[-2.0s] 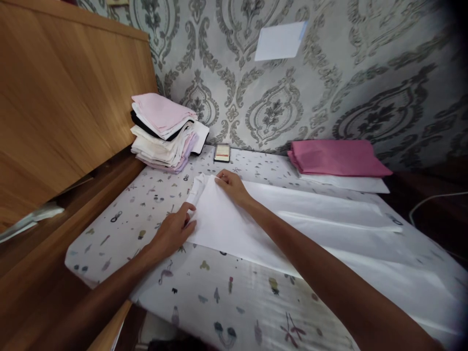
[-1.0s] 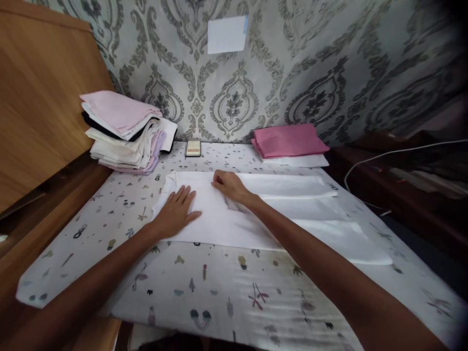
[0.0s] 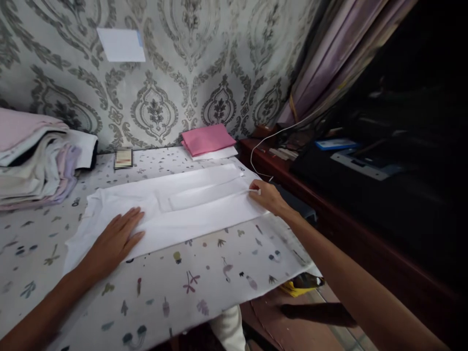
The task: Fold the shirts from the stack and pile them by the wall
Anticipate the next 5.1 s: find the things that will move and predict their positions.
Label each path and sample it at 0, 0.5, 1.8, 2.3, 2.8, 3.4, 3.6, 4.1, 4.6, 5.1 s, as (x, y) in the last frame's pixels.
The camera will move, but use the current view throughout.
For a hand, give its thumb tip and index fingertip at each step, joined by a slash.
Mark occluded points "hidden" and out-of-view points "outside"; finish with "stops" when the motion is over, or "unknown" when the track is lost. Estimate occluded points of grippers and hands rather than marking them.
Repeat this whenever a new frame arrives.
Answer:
white shirt: (179, 207) (183, 207) (187, 205) (190, 203) (189, 204) (182, 206) (179, 204) (177, 205) stops
left hand: (142, 233)/(144, 214) (133, 232)/(136, 212) (91, 218)/(97, 218) (116, 197)/(116, 196) (115, 192)/(117, 195) (133, 185)/(128, 189) (130, 182)/(126, 186) (162, 177)/(161, 179) (236, 174)/(238, 178) (235, 174)/(240, 176)

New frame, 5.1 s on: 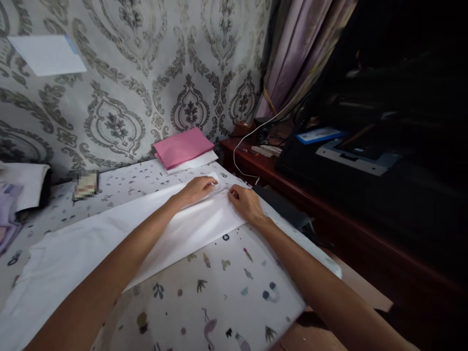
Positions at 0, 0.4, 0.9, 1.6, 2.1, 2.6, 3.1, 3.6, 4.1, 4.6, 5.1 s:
white shirt: (143, 239) (152, 232) (157, 232) (144, 240) (150, 237) (124, 246) (117, 249) (113, 251) (115, 251) (121, 248) (118, 251)
left hand: (211, 186)/(217, 187) (197, 217)/(191, 197) (103, 233)/(95, 218) (193, 177)/(195, 179) (202, 175)/(205, 172) (127, 204)/(135, 201) (128, 201)/(128, 198) (119, 208)/(122, 196) (158, 208)/(157, 193) (143, 213)/(143, 199) (156, 192)/(166, 192)
right hand: (230, 194)/(227, 195) (218, 198)/(213, 187) (217, 203)/(214, 191) (239, 207)/(241, 207) (231, 203)/(237, 206) (157, 251)/(148, 259) (135, 258)/(126, 266) (116, 268)/(119, 260) (148, 254)/(144, 240) (176, 237)/(183, 232) (170, 246)/(179, 249)

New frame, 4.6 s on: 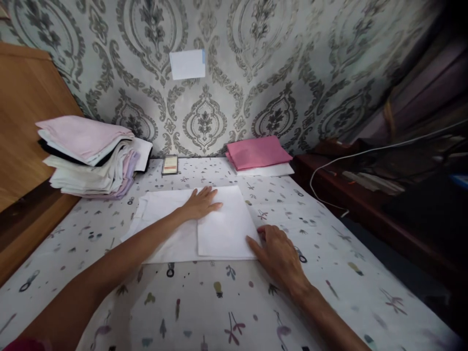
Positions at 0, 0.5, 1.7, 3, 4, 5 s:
white shirt: (197, 224) (197, 227) (149, 222) (149, 223) (226, 203) (263, 151)
left hand: (220, 203)/(217, 190) (232, 188)/(240, 191) (151, 199)/(157, 193) (174, 193)/(171, 190) (201, 188)/(204, 178) (186, 170)/(191, 163)
right hand: (251, 236)/(256, 235) (252, 243)/(258, 249) (109, 266)/(116, 251) (180, 244)/(182, 247) (258, 201)/(253, 197) (249, 158)/(250, 153)

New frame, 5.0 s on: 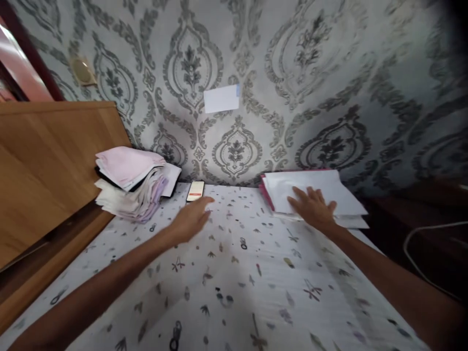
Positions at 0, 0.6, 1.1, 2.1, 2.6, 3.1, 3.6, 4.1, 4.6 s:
light pink Mickey Mouse T-shirt: (129, 164) (130, 162) (196, 298) outside outside outside outside (214, 330) outside
left hand: (207, 210)/(215, 202) (115, 173)/(120, 173) outside (77, 295)/(95, 269) (131, 241)/(129, 240) (141, 282)/(153, 265) (147, 246)/(148, 244) (147, 235)/(146, 227) outside
right hand: (291, 198)/(293, 191) (328, 282)/(320, 274) outside/(194, 332) unknown

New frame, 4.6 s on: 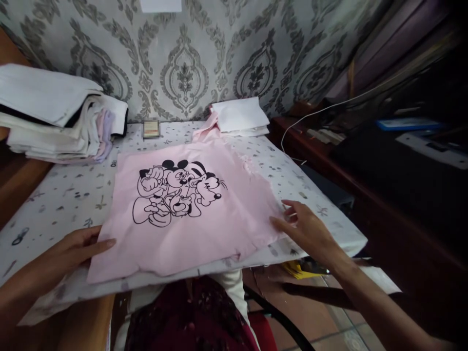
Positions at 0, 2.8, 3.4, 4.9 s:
left hand: (120, 243)/(120, 241) (115, 173)/(110, 175) (123, 149)/(122, 153) (113, 203)/(109, 195)
right hand: (270, 216)/(278, 214) (273, 206)/(276, 215) (200, 130)/(201, 119) (90, 310)/(96, 308)

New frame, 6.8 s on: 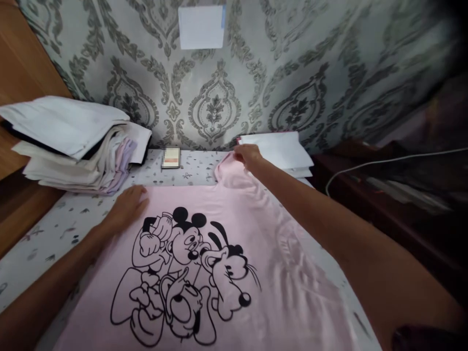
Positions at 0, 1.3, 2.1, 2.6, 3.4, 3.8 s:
light pink Mickey Mouse T-shirt: (208, 268) (193, 347) (207, 316) (202, 314) outside (198, 346)
left hand: (147, 200)/(148, 194) (102, 245)/(114, 238) (111, 223)/(120, 217) (126, 231)/(132, 213) outside/(253, 344) outside

